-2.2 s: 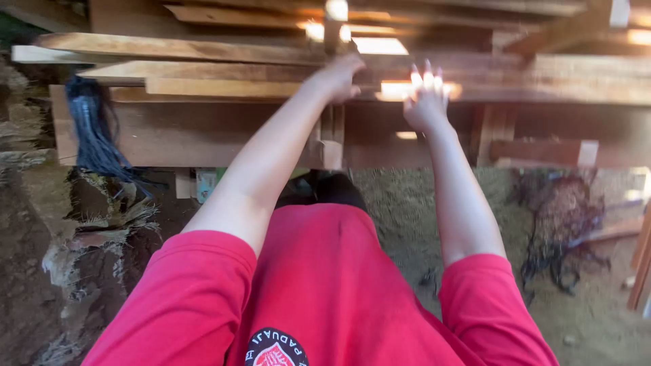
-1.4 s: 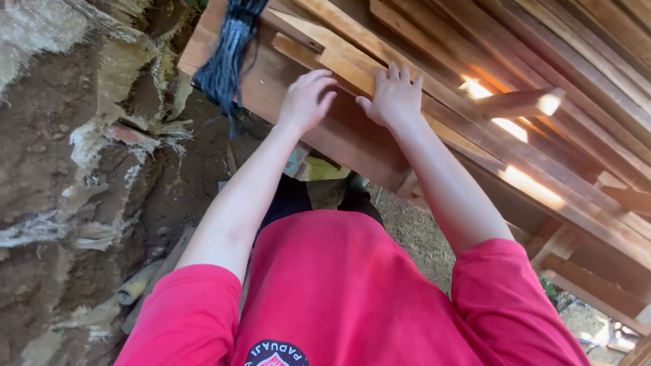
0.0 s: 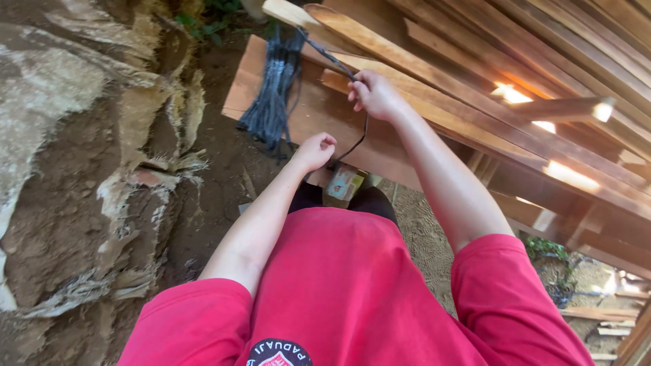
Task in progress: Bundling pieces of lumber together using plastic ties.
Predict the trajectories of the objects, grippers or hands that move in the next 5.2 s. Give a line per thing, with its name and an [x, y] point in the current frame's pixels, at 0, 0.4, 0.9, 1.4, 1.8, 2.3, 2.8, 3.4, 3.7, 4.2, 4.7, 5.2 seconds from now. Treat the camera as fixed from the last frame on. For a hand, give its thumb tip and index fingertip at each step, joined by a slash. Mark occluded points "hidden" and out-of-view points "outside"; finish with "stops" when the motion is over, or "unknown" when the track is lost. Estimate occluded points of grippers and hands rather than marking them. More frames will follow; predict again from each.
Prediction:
black plastic tie strip: [364, 107] [469, 101] [456, 92] [446, 101] [466, 124] [463, 139] [454, 136] [462, 121] [467, 116] [473, 118] [480, 120] [474, 96]
left hand: [332, 149]/[335, 144] [385, 136]/[385, 135] [402, 129]/[409, 126] [390, 112]/[405, 103] [385, 116]/[404, 107] [410, 131]/[404, 126] [423, 139]/[401, 135] [447, 126]/[434, 126] [441, 114]/[441, 121] [444, 124]/[448, 133] [457, 149]/[451, 162] [480, 120]/[474, 123]
right hand: [359, 82]/[351, 87] [478, 78]/[476, 76] [452, 63]/[442, 60] [422, 69]/[417, 70] [436, 95]/[436, 96] [484, 83]/[463, 77] [482, 121]/[481, 112] [477, 122]/[486, 119] [480, 118]/[487, 115] [493, 115]/[487, 111] [501, 109]/[496, 103] [492, 102]/[486, 99]

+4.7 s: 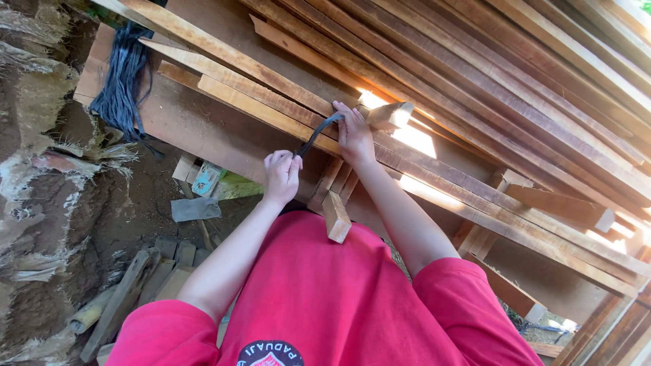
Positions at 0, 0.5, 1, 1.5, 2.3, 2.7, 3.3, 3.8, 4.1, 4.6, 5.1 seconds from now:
black plastic tie strip: [320, 128] [303, 103] [304, 104] [326, 83] [314, 108] [314, 111] [317, 111] [315, 106] [318, 103] [318, 110] [318, 105]
left hand: [299, 157]/[299, 171] [320, 128]/[320, 131] [310, 118]/[317, 134] [306, 156]/[310, 169] [334, 93]/[326, 106] [309, 109]/[306, 111] [321, 128]/[318, 125] [314, 131]/[318, 131] [326, 89]/[321, 90] [297, 75]/[308, 99] [318, 102]/[315, 103]
right hand: [339, 117]/[334, 111] [313, 109]/[308, 106] [322, 122]/[307, 107] [324, 96]/[323, 100] [321, 111]/[317, 112] [322, 109]/[320, 119] [322, 105]/[323, 117] [320, 102]/[315, 98] [322, 109]/[318, 111] [322, 106]/[322, 115] [326, 104]/[322, 114]

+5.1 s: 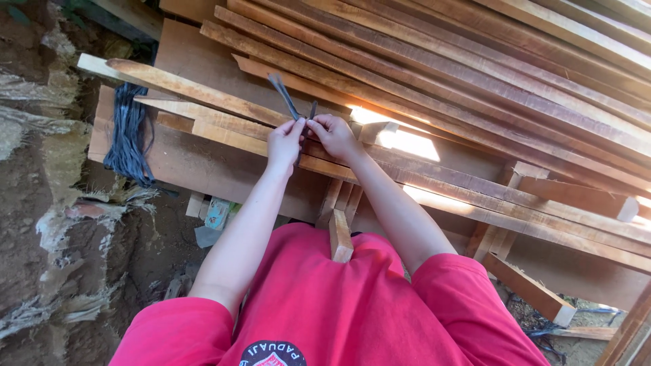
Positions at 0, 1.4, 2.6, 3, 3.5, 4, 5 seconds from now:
black plastic tie strip: [303, 124] [305, 132] [307, 135] [307, 135] [302, 134] [306, 133] [313, 141]
left hand: [303, 121]/[302, 122] [310, 133]/[309, 131] [305, 138]/[305, 138] [301, 135]/[300, 134] [306, 132]/[307, 126] [305, 132]/[308, 131] [315, 139]/[315, 147]
right hand: [308, 123]/[307, 133] [315, 130]/[310, 129] [314, 117]/[312, 120] [317, 116]/[317, 122] [306, 115]/[300, 119] [316, 108]/[314, 113] [314, 113]/[315, 114]

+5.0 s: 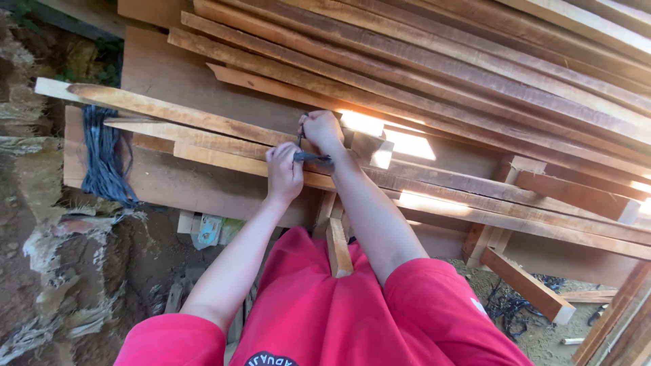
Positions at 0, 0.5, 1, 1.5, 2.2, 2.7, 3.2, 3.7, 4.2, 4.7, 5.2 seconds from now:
black plastic tie strip: [301, 150] [299, 150] [303, 154] [302, 149] [301, 145] [294, 145] [292, 121] [296, 136] [292, 131] [294, 127] [291, 140]
left hand: [302, 152]/[303, 160] [308, 154]/[303, 162] [312, 155]/[305, 162] [309, 156]/[303, 161] [309, 152]/[306, 153] [298, 160]/[287, 141] [296, 120]/[296, 129] [297, 147]/[300, 160] [289, 140]/[296, 153] [291, 130]/[293, 148] [290, 150]/[292, 163]
right hand: [299, 120]/[301, 120] [300, 118]/[297, 124] [300, 121]/[297, 126] [298, 129]/[300, 136] [300, 127]/[299, 130] [296, 130]/[296, 130] [299, 127]/[297, 130] [302, 128]/[299, 128] [300, 128]/[299, 126] [303, 128]/[297, 129] [301, 123]/[301, 125]

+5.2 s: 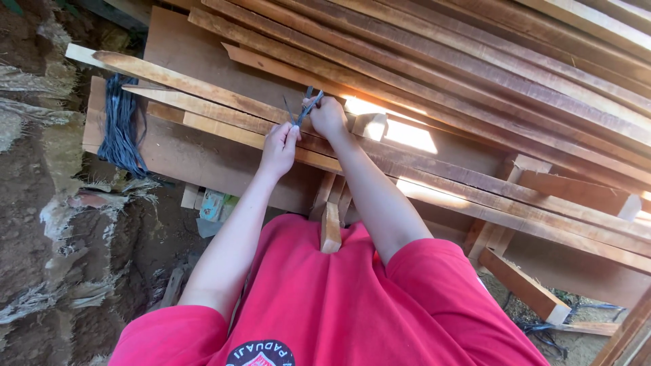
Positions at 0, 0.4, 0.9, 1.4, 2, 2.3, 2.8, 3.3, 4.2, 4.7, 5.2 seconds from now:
black plastic tie strip: [299, 120] [300, 117] [298, 107] [302, 103] [304, 104] [302, 108] [297, 114] [296, 113] stops
left hand: [296, 127]/[298, 141] [296, 124]/[300, 138] [294, 89]/[295, 97] [305, 81]/[304, 94] [303, 110]/[297, 105] [300, 110]/[299, 109] [298, 111]/[297, 111] [298, 111]/[297, 109] [294, 109]/[295, 109] [292, 101]/[294, 106] [296, 91]/[294, 92]
right hand: [310, 106]/[310, 108] [307, 113]/[307, 110] [302, 105]/[308, 100] [302, 106]/[300, 111] [305, 100]/[302, 109] [303, 106]/[309, 100] [305, 108]/[298, 107] [294, 124]/[305, 124] [291, 124]/[303, 120] [300, 112]/[310, 113] [304, 123]/[310, 124]

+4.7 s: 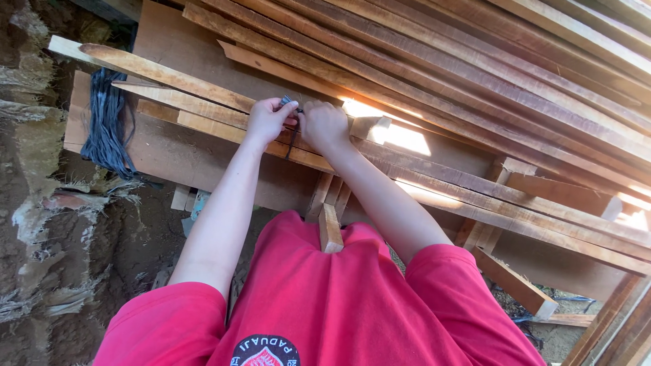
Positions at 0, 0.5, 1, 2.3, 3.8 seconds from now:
left hand: [294, 104]/[295, 109] [296, 93]/[294, 94] [299, 91]/[296, 93] [322, 139]/[308, 108] [335, 171]/[317, 141]
right hand: [301, 115]/[311, 116] [305, 126]/[311, 127] [301, 117]/[311, 126] [352, 172]/[363, 154] [381, 199]/[405, 169]

